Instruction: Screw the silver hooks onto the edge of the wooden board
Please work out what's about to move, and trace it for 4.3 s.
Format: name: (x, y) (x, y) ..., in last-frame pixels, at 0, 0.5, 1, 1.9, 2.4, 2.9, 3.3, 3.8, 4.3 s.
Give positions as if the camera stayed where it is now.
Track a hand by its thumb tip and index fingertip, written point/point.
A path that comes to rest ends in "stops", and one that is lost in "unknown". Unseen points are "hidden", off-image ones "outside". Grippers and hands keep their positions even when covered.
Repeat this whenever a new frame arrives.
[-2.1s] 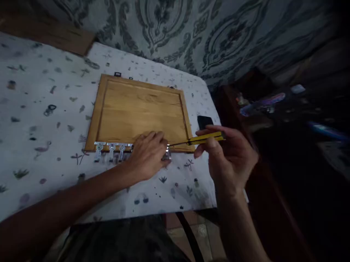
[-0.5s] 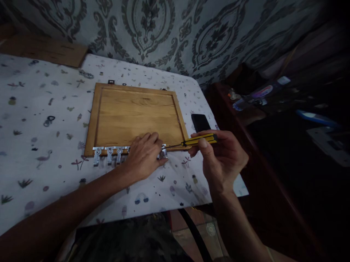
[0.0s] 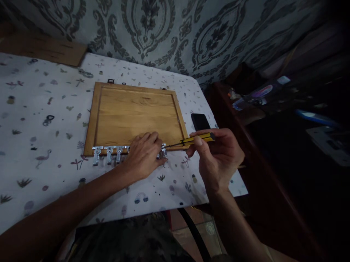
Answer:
yellow and black screwdriver: (192, 140) (191, 140) (190, 138) (191, 137) (187, 141) (187, 144) (191, 143) (189, 142) (185, 142)
right hand: (192, 135)/(200, 136) (195, 137)/(194, 132) (194, 135)/(194, 126) (195, 135)/(199, 127) (193, 138)/(195, 128) (194, 140)/(195, 129) (196, 137)/(198, 136) (190, 138)/(195, 136) (183, 139)/(192, 137)

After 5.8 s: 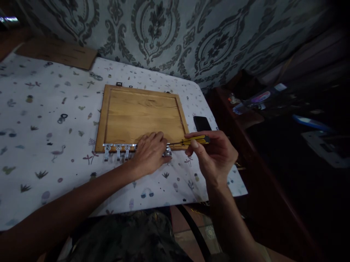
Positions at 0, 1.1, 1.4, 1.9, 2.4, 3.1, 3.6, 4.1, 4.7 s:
yellow and black screwdriver: (190, 141) (190, 140) (191, 140) (190, 141) (200, 142) (194, 142) stops
right hand: (190, 139)/(194, 137) (193, 137)/(196, 134) (190, 137)/(197, 137) (189, 139)/(192, 135) (205, 137)/(208, 137) (195, 138)/(200, 137) (198, 139)/(196, 131) stops

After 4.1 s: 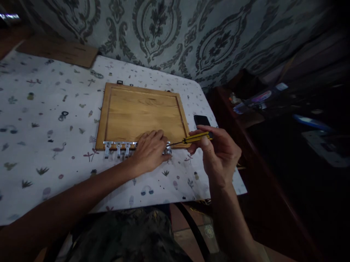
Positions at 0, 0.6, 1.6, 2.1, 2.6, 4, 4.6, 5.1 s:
right hand: (199, 137)/(199, 128) (196, 137)/(198, 128) (193, 138)/(196, 130) (190, 136)/(198, 133) (196, 132)/(202, 129) (187, 136)/(194, 137) (196, 134)/(198, 136) (188, 136)/(191, 130)

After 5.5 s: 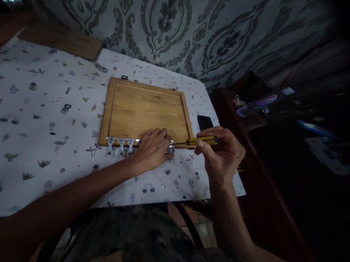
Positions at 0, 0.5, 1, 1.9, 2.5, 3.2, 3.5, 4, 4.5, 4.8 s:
yellow and black screwdriver: (195, 141) (197, 139) (198, 139) (197, 138) (196, 138) (201, 141) (200, 141) (200, 140) (215, 136) (217, 138)
right hand: (193, 139)/(201, 139) (201, 138)/(202, 131) (202, 134)/(203, 133) (195, 131)/(203, 134) (198, 137)/(202, 133) (207, 136)/(214, 138) (203, 136)/(211, 137) (202, 137)/(204, 136) (211, 138)/(208, 132) (218, 142)/(206, 140)

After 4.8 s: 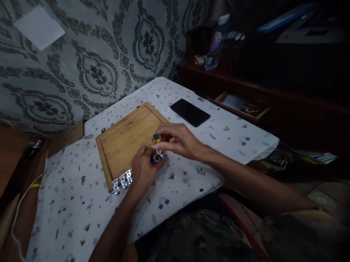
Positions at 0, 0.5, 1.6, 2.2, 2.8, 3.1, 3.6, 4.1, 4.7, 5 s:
left hand: (163, 158)/(157, 151) (163, 158)/(157, 152) (164, 158)/(158, 151) (159, 160)/(156, 153) (156, 135)/(159, 131) (152, 134)/(155, 130) (154, 132)/(156, 131) (155, 133)/(157, 132) (158, 134)/(158, 135) (152, 134)/(153, 132)
right hand: (150, 147)/(158, 144) (154, 145)/(156, 143) (150, 152)/(158, 154) (149, 152)/(158, 153) (153, 149)/(156, 150) (163, 161)/(165, 156) (160, 160)/(165, 162) stops

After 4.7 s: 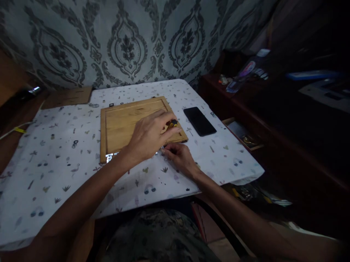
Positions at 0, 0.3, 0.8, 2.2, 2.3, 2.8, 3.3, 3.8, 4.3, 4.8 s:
yellow and black screwdriver: (170, 129) (167, 129) (171, 129) (177, 131) (176, 132) (167, 132) (163, 129) (164, 128) (168, 126) (172, 129)
left hand: (176, 124)/(175, 125) (170, 122)/(171, 121) (174, 117)/(177, 120) (192, 104)/(181, 112) (193, 106)/(181, 112) (176, 121)/(164, 127) (168, 117)/(161, 126) (168, 116)/(162, 124) (180, 114)/(169, 117) (181, 95)/(175, 115)

